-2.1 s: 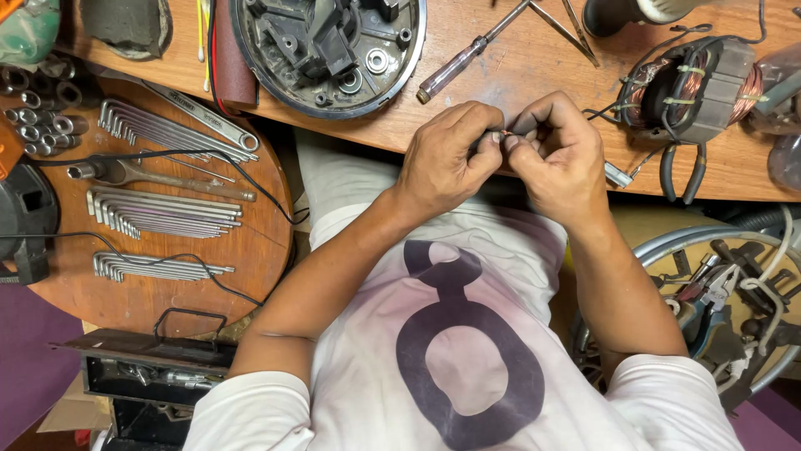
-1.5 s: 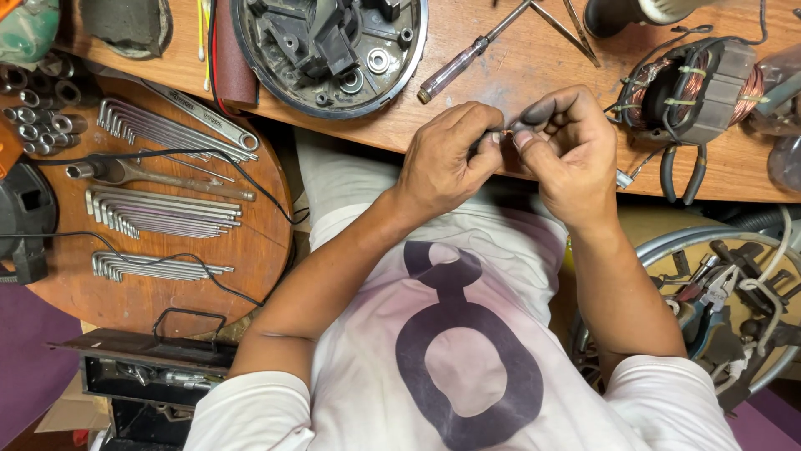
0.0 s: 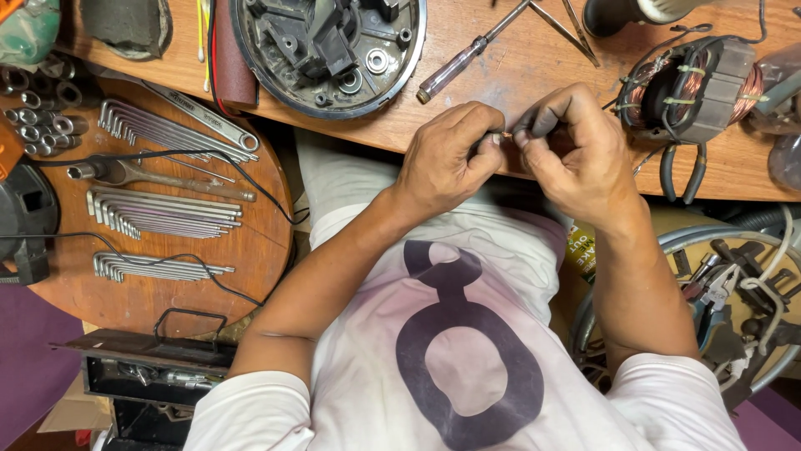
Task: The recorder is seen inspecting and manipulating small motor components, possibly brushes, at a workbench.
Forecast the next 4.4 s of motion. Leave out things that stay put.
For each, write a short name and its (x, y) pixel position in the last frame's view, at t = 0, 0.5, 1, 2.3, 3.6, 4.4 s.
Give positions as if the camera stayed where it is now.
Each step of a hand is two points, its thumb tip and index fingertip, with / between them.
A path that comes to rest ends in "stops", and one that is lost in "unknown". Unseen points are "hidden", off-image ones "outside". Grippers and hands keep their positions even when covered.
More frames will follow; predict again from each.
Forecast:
right hand: (519, 139)/(537, 137) (514, 137)/(536, 117) (520, 142)/(534, 122) (526, 139)/(537, 129) (540, 141)/(550, 114) (508, 157)/(541, 131)

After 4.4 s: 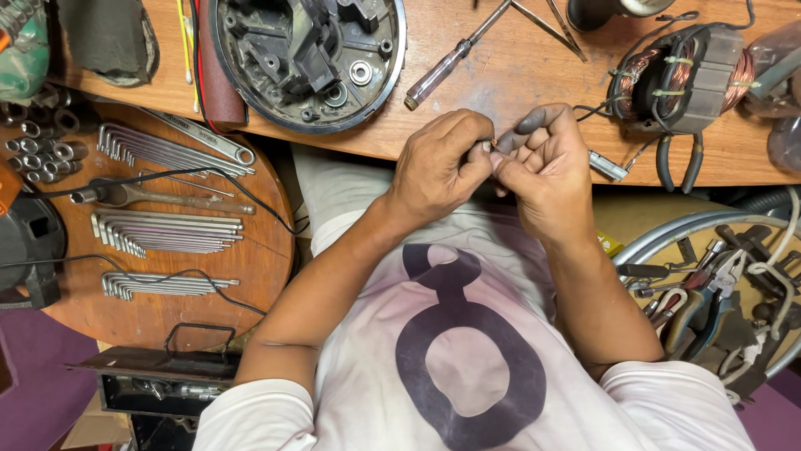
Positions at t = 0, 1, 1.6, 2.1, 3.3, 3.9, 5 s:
small metal carbon brush holder with copper wire: (487, 145) (490, 139) (508, 176) (509, 176) (508, 187) (496, 182) (496, 193)
left hand: (484, 142)/(496, 140) (482, 139)/(493, 135) (513, 168)/(525, 171) (513, 173)/(523, 174) (510, 182)/(527, 183) (498, 178)/(511, 175) (495, 193)/(511, 189)
right hand: (495, 156)/(526, 129) (523, 118)/(545, 107) (525, 172)/(585, 152) (528, 182)/(571, 147) (550, 149)/(583, 132) (515, 184)/(554, 202) (528, 186)/(557, 183)

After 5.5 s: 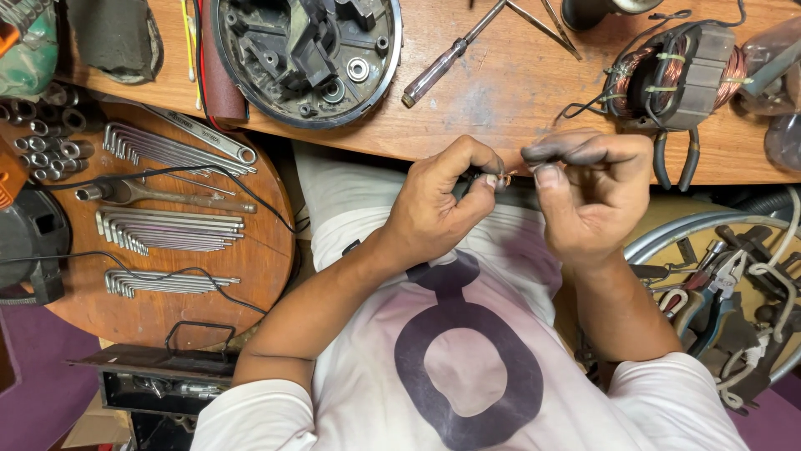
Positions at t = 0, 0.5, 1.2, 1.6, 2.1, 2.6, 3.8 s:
right hand: (540, 164)/(575, 163) (514, 178)/(557, 167) (514, 178)/(555, 148) (526, 191)/(560, 147) (514, 170)/(553, 156) (511, 174)/(541, 183) (505, 180)/(531, 188)

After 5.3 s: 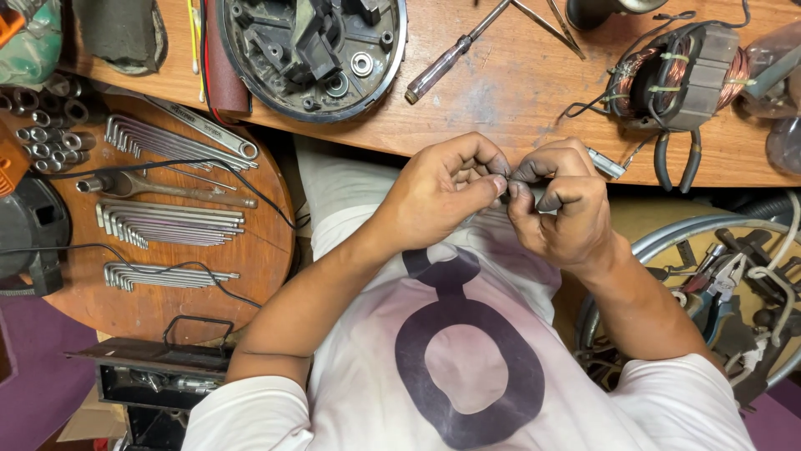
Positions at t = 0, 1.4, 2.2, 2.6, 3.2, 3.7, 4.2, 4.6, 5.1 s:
small metal carbon brush holder with copper wire: (499, 188) (496, 184) (500, 193) (489, 218) (487, 212) (489, 208) (490, 196) (484, 196) (491, 193)
left hand: (497, 184)/(507, 175) (495, 182)/(504, 172) (506, 192)/(510, 184) (502, 195)/(508, 192) (491, 185)/(499, 182) (496, 191)/(499, 190) (499, 201)/(505, 196) (501, 200)/(495, 194) (500, 189)/(505, 183)
right hand: (515, 174)/(542, 208) (521, 182)/(566, 172) (524, 178)/(569, 198) (524, 185)/(574, 205) (518, 182)/(563, 221) (521, 182)/(553, 224) (518, 187)/(566, 215) (520, 186)/(575, 184) (526, 187)/(559, 164)

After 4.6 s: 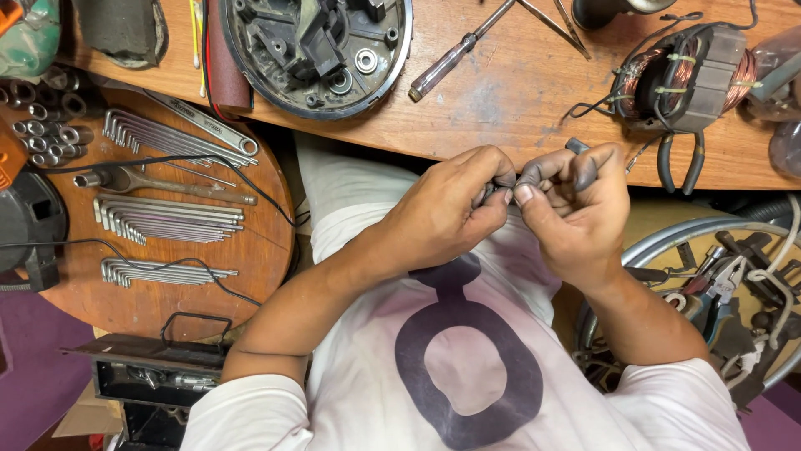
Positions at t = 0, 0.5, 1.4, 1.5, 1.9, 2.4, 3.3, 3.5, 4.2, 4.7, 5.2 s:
small metal carbon brush holder with copper wire: (489, 194) (496, 191) (487, 196) (495, 197) (481, 219) (478, 224) (488, 194) (479, 211) (467, 224) (467, 214) (469, 221)
left hand: (507, 198)/(502, 192) (506, 188)/(511, 181) (504, 197)/(509, 187) (506, 198)/(512, 189) (493, 201)/(505, 196) (498, 216)/(506, 210) (503, 193)/(501, 183) (492, 199)/(495, 195) (495, 210)/(499, 211) (492, 194)/(498, 194) (495, 202)/(499, 203)
right hand: (526, 185)/(581, 184) (530, 186)/(565, 164) (520, 185)/(522, 187) (520, 191)/(519, 200) (514, 191)/(508, 182) (527, 213)/(515, 195) (527, 167)/(511, 179) (524, 190)/(519, 167) (523, 204)/(517, 198) (511, 198)/(512, 195) (519, 199)/(516, 195)

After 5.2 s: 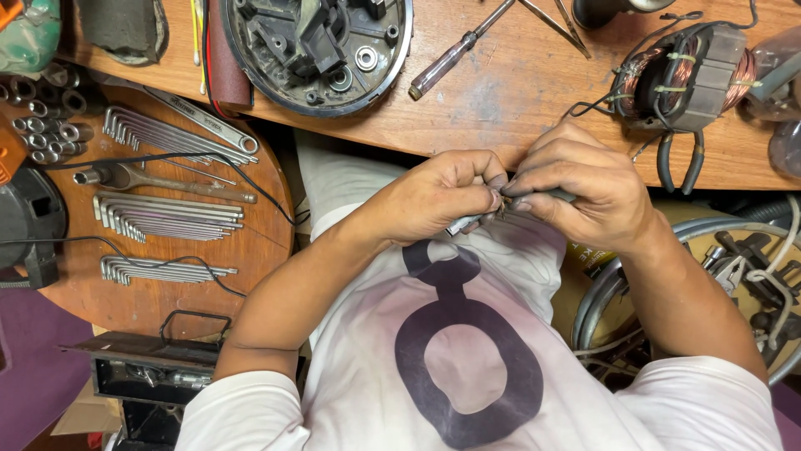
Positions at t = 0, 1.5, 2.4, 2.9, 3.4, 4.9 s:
small metal carbon brush holder with copper wire: (468, 219) (479, 189) (476, 183) (479, 192) (472, 186) (467, 211)
left hand: (494, 201)/(498, 202) (492, 184)/(495, 175) (493, 183)/(494, 170) (488, 192)/(489, 190) (483, 188)/(485, 179) (483, 194)/(487, 191)
right hand: (518, 197)/(515, 193) (525, 170)/(517, 176) (511, 160)/(507, 174) (506, 186)/(511, 181) (522, 158)/(510, 177) (509, 190)/(510, 174)

